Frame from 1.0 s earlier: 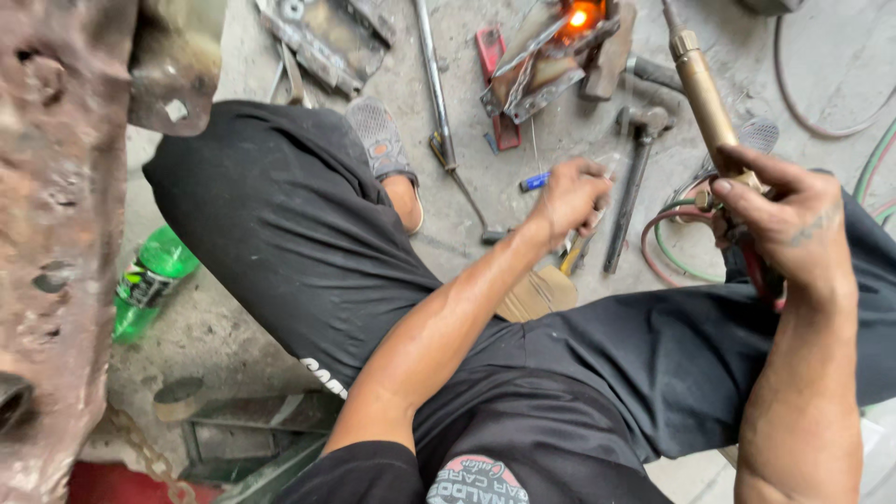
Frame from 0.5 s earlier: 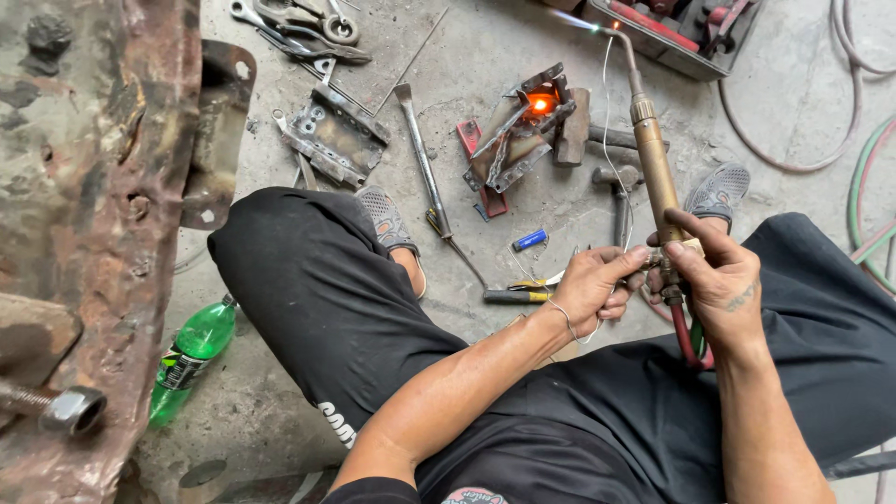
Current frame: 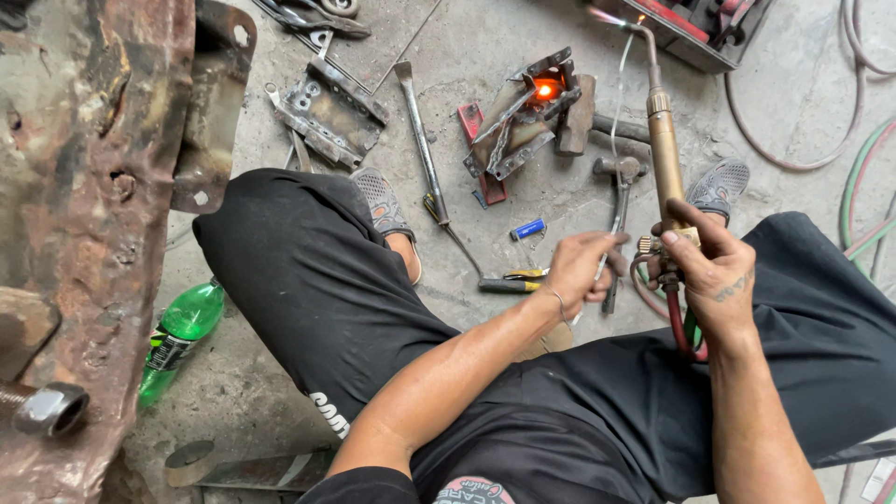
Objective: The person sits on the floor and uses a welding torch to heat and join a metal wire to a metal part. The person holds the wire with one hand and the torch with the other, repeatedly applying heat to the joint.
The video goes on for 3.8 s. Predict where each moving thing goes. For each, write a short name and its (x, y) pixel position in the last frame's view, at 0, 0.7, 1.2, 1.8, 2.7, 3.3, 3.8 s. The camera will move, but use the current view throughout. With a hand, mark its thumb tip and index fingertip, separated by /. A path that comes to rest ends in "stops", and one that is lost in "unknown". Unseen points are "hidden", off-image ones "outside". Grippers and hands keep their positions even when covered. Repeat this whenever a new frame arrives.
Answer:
brass welding torch with hoses: (668, 171) (608, 161) (597, 159) stops
thin bent metal wire: (617, 210) (540, 197) (538, 193) (543, 191) stops
left hand: (611, 247)/(623, 241) (537, 223)/(543, 223) (534, 217)/(536, 223) (540, 219)/(544, 224) stops
right hand: (667, 236)/(669, 203) (613, 209)/(611, 181) (600, 203)/(598, 177) (616, 215)/(607, 165) (597, 208)/(599, 178) (596, 203)/(602, 185) (598, 203)/(605, 190)

